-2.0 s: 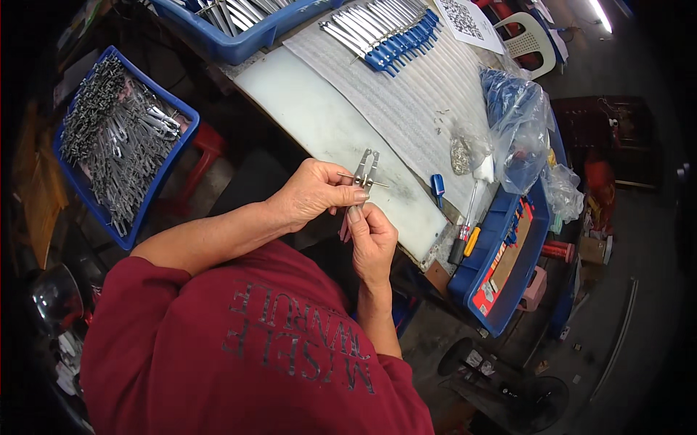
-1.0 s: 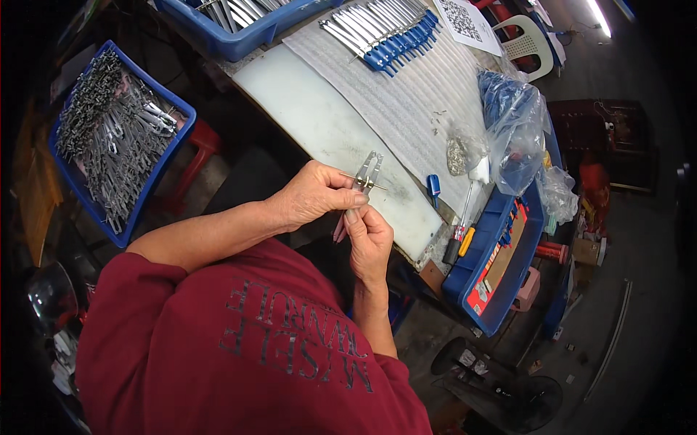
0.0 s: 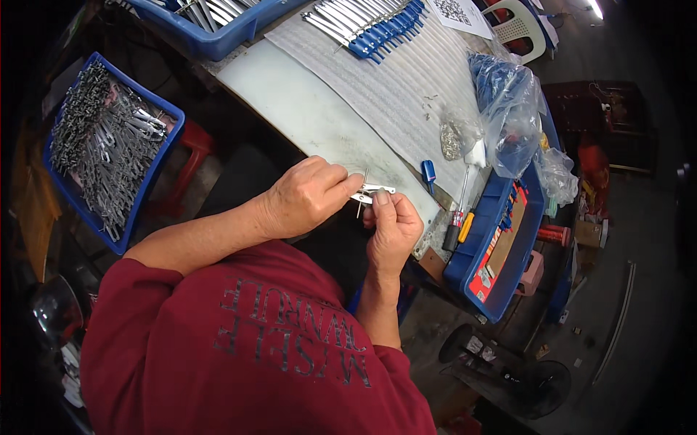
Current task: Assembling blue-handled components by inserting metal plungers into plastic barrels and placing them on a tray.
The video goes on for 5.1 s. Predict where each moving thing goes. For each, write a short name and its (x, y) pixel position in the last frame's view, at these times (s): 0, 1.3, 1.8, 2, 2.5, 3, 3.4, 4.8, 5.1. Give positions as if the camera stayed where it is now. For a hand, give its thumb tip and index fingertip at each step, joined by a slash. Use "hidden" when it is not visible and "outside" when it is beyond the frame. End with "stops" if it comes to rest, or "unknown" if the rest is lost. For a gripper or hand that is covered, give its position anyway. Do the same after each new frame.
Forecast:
metal compass legs with cross pin: (364, 192) (358, 186) (355, 188) (356, 187) (353, 191) (352, 193) (353, 196) stops
left hand: (340, 196)/(357, 181) (351, 197)/(349, 193) (347, 197)/(346, 196) (349, 192)/(348, 195) (348, 188)/(353, 190) (348, 191)/(353, 192) (348, 194)/(353, 195) stops
right hand: (381, 192)/(371, 198) (362, 194)/(361, 189) (361, 195)/(361, 191) (362, 194)/(360, 192) (362, 196)/(357, 192) (362, 196)/(358, 193) (362, 198)/(358, 195) stops

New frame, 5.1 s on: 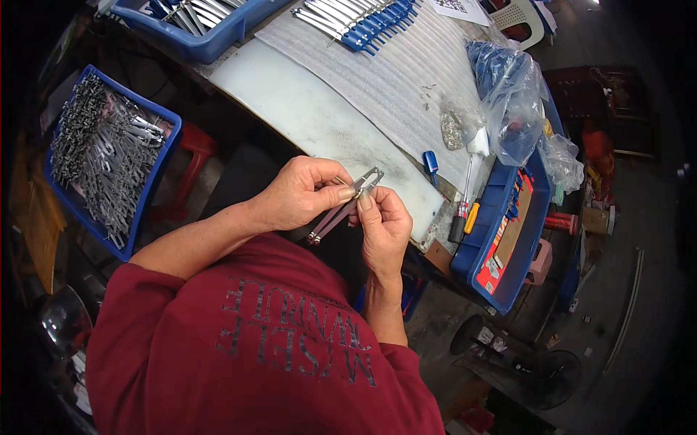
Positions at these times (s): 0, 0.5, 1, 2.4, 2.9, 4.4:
metal compass legs with cross pin: (353, 195) (355, 194) (352, 209) (355, 204) (354, 198) (358, 195)
left hand: (349, 196)/(355, 194) (348, 194)/(353, 194) (349, 205)/(348, 207) (341, 211)/(347, 203) (342, 209)/(347, 191) (341, 203)/(352, 184)
right hand: (362, 195)/(357, 195) (364, 194)/(357, 193) (380, 188)/(373, 191) (376, 209)/(384, 194) (377, 193)/(374, 202) (383, 195)/(377, 204)

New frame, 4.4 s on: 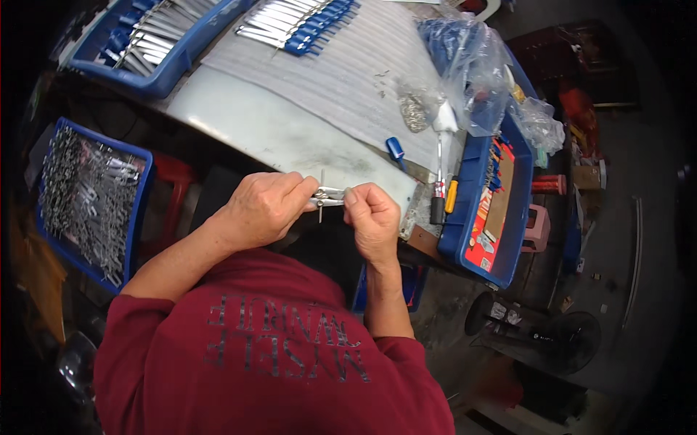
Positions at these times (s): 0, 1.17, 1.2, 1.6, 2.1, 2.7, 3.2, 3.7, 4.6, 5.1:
metal compass legs with cross pin: (322, 197) (328, 152) (328, 152) (329, 155) (330, 152) (331, 182) (322, 196) (320, 201) (319, 207) (322, 206)
blue plastic handle cap: hidden hidden hidden hidden (480, 102) (397, 182) (374, 197) (365, 202) (352, 209) (350, 207)
left hand: (307, 208)/(313, 188) (314, 161)/(319, 144) (314, 162)/(319, 145) (313, 163)/(318, 146) (314, 162)/(319, 144) (313, 192)/(320, 172) (306, 206)/(309, 189) (310, 210)/(304, 196) (312, 219)/(306, 202) (310, 217)/(314, 198)
right hand: (347, 193)/(344, 202) (462, 109)/(461, 109) (458, 110)/(456, 110) (452, 119)/(446, 115) (478, 101)/(473, 104) (419, 164)/(409, 167) (396, 185)/(391, 183) (389, 192)/(385, 191) (380, 202)/(374, 205) (373, 210)/(370, 210)

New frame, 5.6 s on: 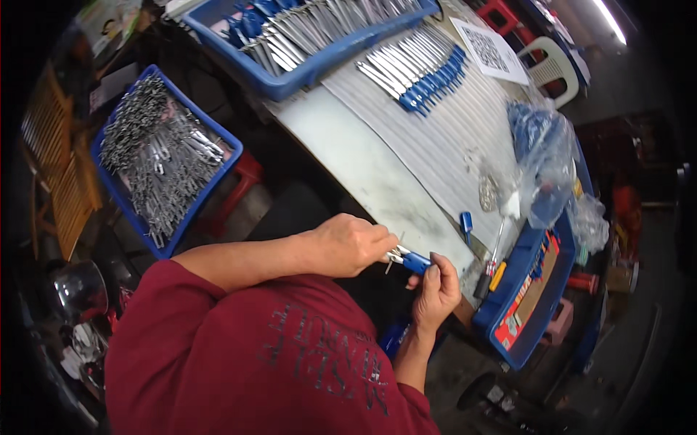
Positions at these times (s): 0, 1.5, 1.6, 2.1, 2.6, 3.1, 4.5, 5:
metal compass legs with cross pin: (393, 254) (394, 264) (394, 263) (392, 261) (388, 263) stops
blue plastic handle cap: (417, 263) (416, 274) (416, 273) (410, 273) (406, 273) stops
left hand: (383, 259)/(387, 244) (383, 266)/(384, 253) (382, 265)/(383, 252) (374, 265)/(386, 250) (374, 266)/(379, 253) (369, 270)/(383, 255) stops
right hand: (432, 266)/(433, 254) (410, 284)/(427, 266) (410, 283)/(426, 264) (401, 283)/(421, 263) (398, 282)/(417, 263) (397, 287)/(415, 268) stops

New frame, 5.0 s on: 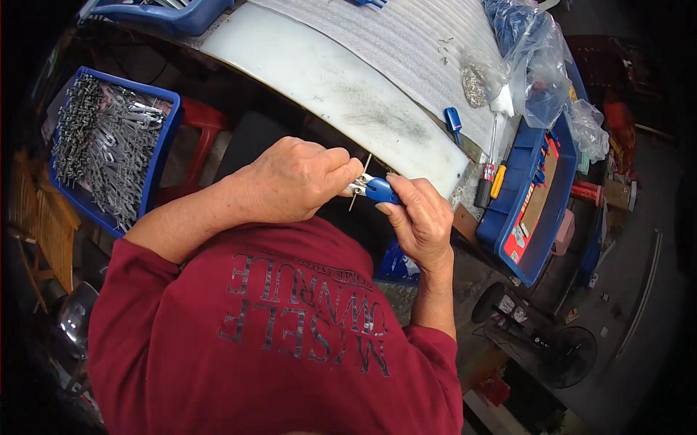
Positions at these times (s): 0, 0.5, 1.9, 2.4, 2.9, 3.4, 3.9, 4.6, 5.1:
metal compass legs with cross pin: (358, 184) (359, 182) (362, 179) (362, 176) (363, 174) (369, 168) (371, 116) stops
blue plastic handle cap: (382, 191) (382, 189) (386, 182) (387, 180) (387, 179) (393, 174) (396, 122) stops
left hand: (342, 193)/(353, 171) (343, 191)/(351, 170) (344, 188)/(353, 168) (345, 185)/(355, 167) (346, 185)/(356, 164) (351, 175)/(360, 157) (360, 125)/(359, 113) stops
right hand: (377, 205)/(392, 178) (377, 203)/(392, 176) (384, 196)/(398, 170) (385, 193)/(401, 168) (386, 191)/(402, 167) (388, 189)/(408, 158) (470, 104)/(470, 99) (449, 70)/(450, 70) (426, 119)/(430, 128)

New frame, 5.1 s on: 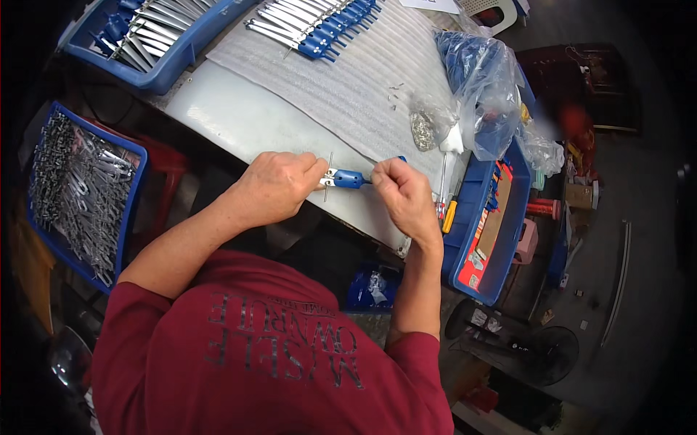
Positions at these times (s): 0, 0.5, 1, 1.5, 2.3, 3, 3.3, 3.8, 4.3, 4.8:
right hand: (376, 173)/(379, 180) (362, 181)/(366, 181) (358, 180)/(363, 181) (357, 180)/(365, 186) (399, 112)/(400, 113) (371, 181)/(375, 188) (362, 186)/(367, 191) (358, 185)/(363, 186) stops

